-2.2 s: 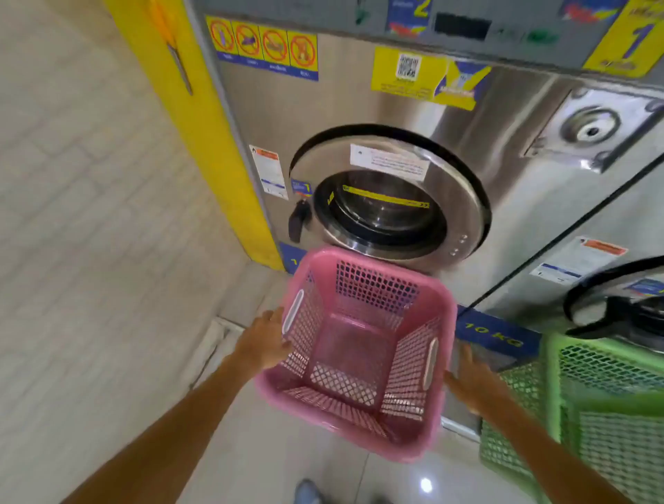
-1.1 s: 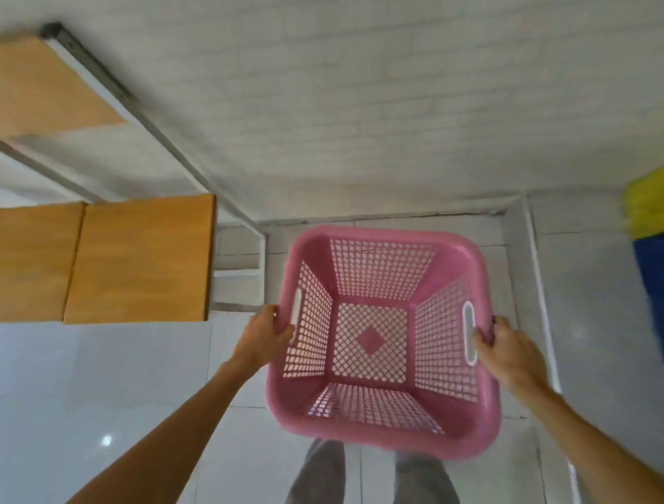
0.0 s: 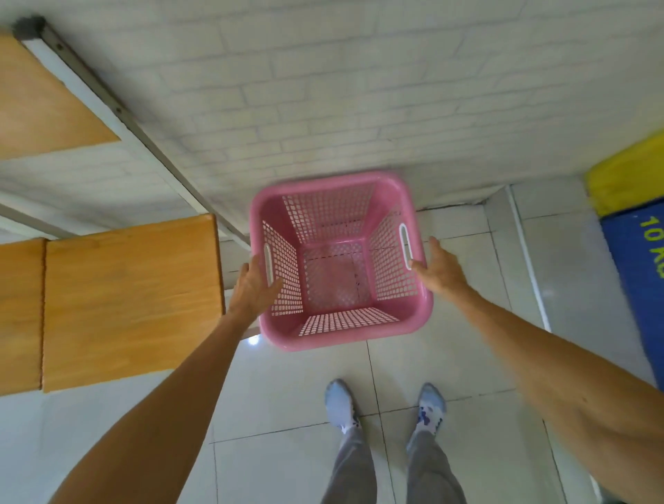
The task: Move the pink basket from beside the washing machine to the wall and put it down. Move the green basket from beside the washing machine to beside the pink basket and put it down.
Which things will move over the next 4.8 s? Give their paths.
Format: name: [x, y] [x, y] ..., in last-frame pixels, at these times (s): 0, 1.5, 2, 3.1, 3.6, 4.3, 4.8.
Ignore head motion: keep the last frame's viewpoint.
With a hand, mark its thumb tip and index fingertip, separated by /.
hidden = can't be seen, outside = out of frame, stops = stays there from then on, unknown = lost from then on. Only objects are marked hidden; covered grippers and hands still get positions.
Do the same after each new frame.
green plastic laundry basket: outside outside outside outside outside outside [555, 227]
left hand: [283, 281]/[263, 259] outside outside outside outside [578, 313]/[541, 271] [490, 247]/[461, 225]
right hand: [412, 261]/[428, 246] outside outside outside outside outside [637, 226]/[625, 211]

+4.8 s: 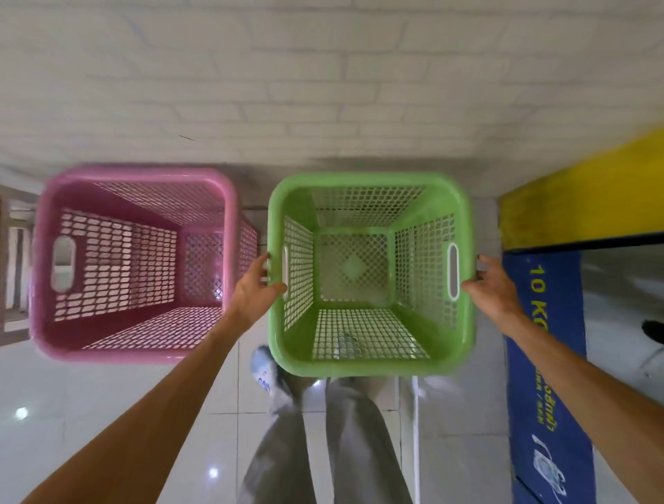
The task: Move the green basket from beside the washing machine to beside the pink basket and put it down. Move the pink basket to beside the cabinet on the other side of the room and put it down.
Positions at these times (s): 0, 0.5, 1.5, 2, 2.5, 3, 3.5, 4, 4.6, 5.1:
pink plastic laundry basket: [145, 264] [145, 264] [132, 285] outside hidden hidden hidden hidden outside outside
green plastic laundry basket: [370, 273] [366, 256] stops
left hand: [283, 287]/[268, 254] [260, 270]/[249, 242] outside unknown
right hand: [463, 287]/[465, 265] [410, 252]/[438, 229] [191, 269]/[206, 248] unknown

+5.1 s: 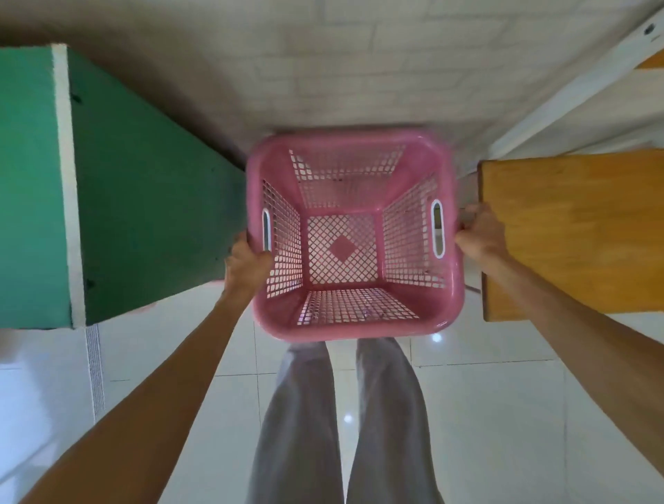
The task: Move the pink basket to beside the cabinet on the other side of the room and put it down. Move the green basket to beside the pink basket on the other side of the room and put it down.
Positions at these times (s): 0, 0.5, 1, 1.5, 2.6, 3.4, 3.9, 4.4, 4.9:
left hand: [269, 257]/[261, 243] [284, 246]/[270, 233] [303, 164]/[276, 142] unknown
right hand: [455, 233]/[459, 225] [437, 235]/[436, 228] [462, 175]/[458, 194] unknown

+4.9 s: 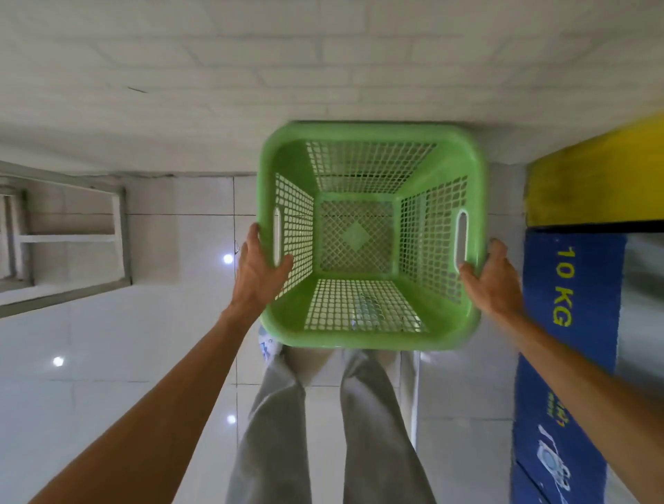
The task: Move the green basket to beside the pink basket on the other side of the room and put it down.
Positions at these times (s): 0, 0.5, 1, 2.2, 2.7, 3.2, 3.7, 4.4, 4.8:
green plastic laundry basket: [369, 236] [354, 252] outside outside outside outside outside outside outside
left hand: [291, 259]/[258, 228] [201, 273]/[175, 237] unknown
right hand: [463, 265]/[489, 248] [466, 228]/[477, 218] unknown

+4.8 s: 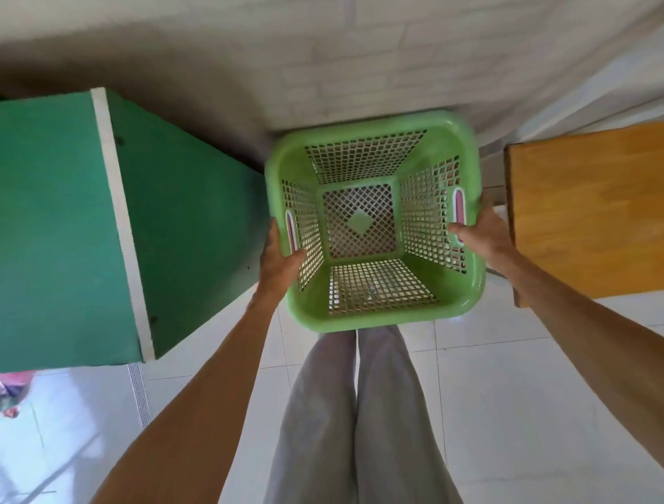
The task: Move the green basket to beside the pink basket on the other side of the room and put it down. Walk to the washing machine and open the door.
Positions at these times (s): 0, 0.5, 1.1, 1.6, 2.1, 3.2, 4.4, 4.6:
left hand: [308, 253]/[276, 218] [357, 223]/[311, 183] unknown
right hand: [450, 229]/[472, 204] [517, 188]/[513, 206] unknown

